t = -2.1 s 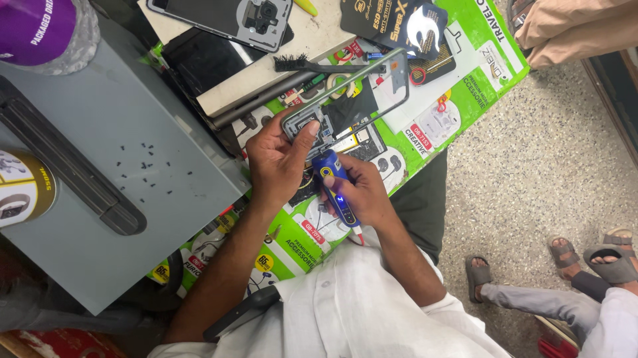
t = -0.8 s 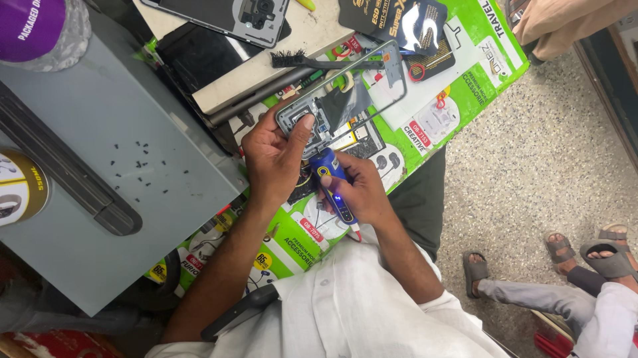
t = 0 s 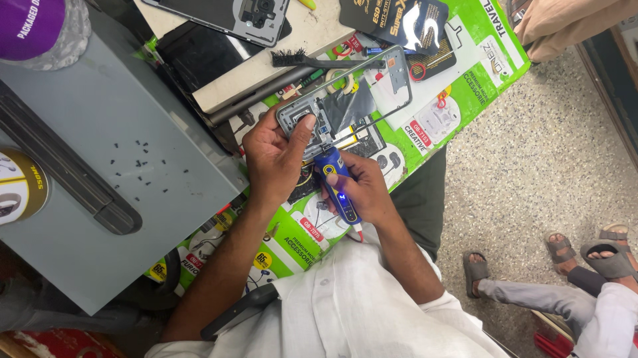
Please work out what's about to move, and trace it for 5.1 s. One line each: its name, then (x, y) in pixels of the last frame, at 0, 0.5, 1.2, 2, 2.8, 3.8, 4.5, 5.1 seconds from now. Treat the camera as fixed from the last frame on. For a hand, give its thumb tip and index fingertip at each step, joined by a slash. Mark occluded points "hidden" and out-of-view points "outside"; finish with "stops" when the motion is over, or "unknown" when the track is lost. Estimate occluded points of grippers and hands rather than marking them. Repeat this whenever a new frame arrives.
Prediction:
blue and yellow rotary tool: (338, 185) (340, 185) (347, 183) (348, 190) (344, 186) (355, 180) (347, 184) (333, 183)
left hand: (309, 120)/(308, 101) (310, 121)/(307, 101) (303, 117)/(291, 89) (340, 156)/(340, 147) (331, 141)/(327, 141) (313, 136)/(282, 84) (301, 121)/(305, 104) (305, 129)/(323, 104)
right hand: (330, 178)/(319, 170) (332, 175)/(321, 169) (344, 176)/(328, 167) (349, 188)/(328, 174) (343, 184)/(326, 170) (364, 175)/(338, 163) (344, 181)/(327, 170) (323, 179)/(313, 170)

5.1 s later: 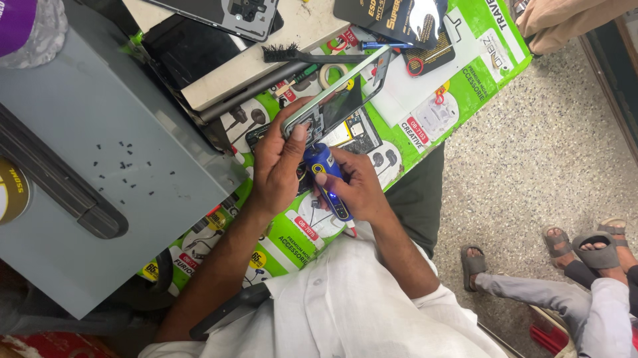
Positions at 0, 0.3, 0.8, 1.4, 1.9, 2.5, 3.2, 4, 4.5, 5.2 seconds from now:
gray phone midframe: (337, 97) (327, 94) (327, 94) (327, 97) (333, 98) (336, 101) (320, 102) (325, 108) (321, 106) (316, 103)
left hand: (299, 126)/(317, 100) (288, 124)/(301, 96) (278, 119)/(291, 85) (277, 120)/(291, 90) (288, 127)/(301, 94) (289, 126)/(305, 95) (266, 116)/(281, 89) (267, 126)/(285, 100) (264, 121)/(282, 93) (259, 120)/(270, 93)

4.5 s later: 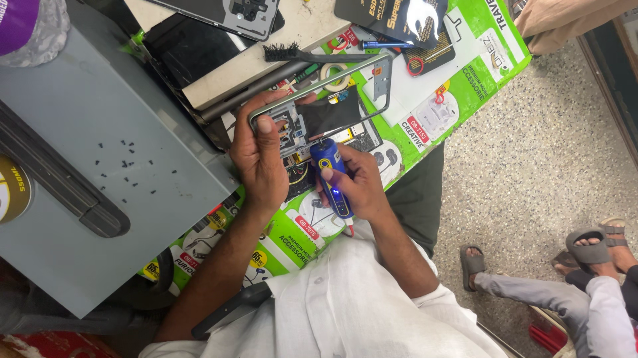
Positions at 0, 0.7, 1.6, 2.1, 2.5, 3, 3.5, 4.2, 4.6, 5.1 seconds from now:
left hand: (265, 120)/(283, 93) (260, 119)/(271, 92) (264, 126)/(269, 100) (262, 130)/(269, 103) (269, 134)/(275, 109) (267, 135)/(273, 110) (259, 124)/(277, 99) stops

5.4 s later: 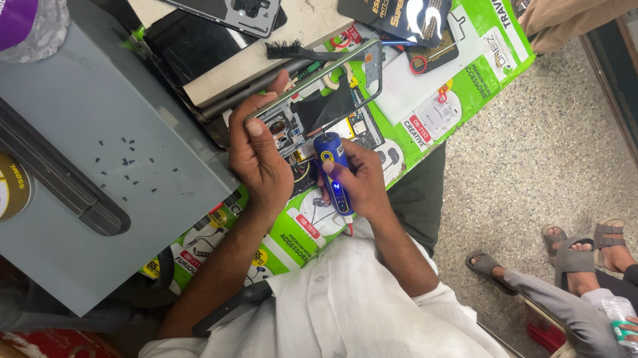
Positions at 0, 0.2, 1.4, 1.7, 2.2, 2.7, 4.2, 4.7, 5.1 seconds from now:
gray phone midframe: (315, 99) (315, 100) (327, 118) (340, 114) (331, 116) (326, 115) (314, 111) (319, 117) (320, 117)
blue and yellow rotary tool: (334, 174) (335, 173) (387, 157) (391, 156) (388, 157) (388, 155) (344, 182) stops
left hand: (254, 122)/(274, 95) (254, 124)/(274, 97) (260, 112)/(280, 91) (296, 128)/(310, 92) (330, 136)/(340, 153) (320, 129)/(325, 157) (322, 142)/(318, 144) (329, 151)/(316, 138) (328, 154)/(313, 125)
right hand: (327, 164)/(318, 156) (328, 163)/(319, 154) (379, 140)/(392, 129) (389, 140)/(399, 130) (383, 142)/(393, 130) (388, 138)/(398, 128) (344, 180)/(322, 166) stops

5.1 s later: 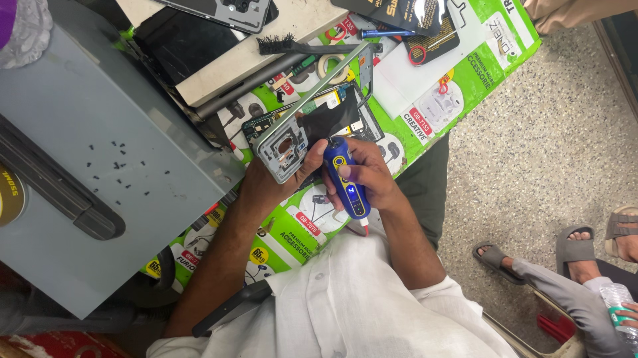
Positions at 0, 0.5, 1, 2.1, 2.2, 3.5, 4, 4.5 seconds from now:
gray phone midframe: (317, 111) (317, 110) (318, 110) (313, 108) (315, 109) (314, 112) (304, 106) (315, 113)
left hand: (325, 149)/(310, 119) (327, 151)/(306, 118) (328, 150)/(314, 123) (324, 147)/(313, 139) (325, 146)/(315, 128) (326, 155)/(310, 125) (318, 143)/(313, 146) (326, 153)/(317, 141)

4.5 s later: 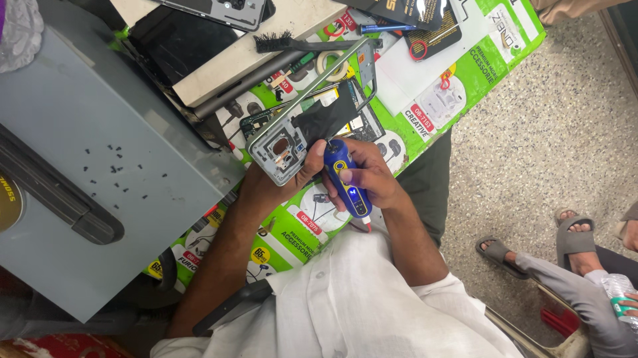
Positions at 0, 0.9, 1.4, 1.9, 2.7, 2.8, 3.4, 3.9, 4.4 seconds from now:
gray phone midframe: (314, 110) (299, 105) (308, 111) (307, 114) stops
left hand: (325, 151)/(316, 139) (318, 141)/(319, 138) (325, 145)/(317, 154) stops

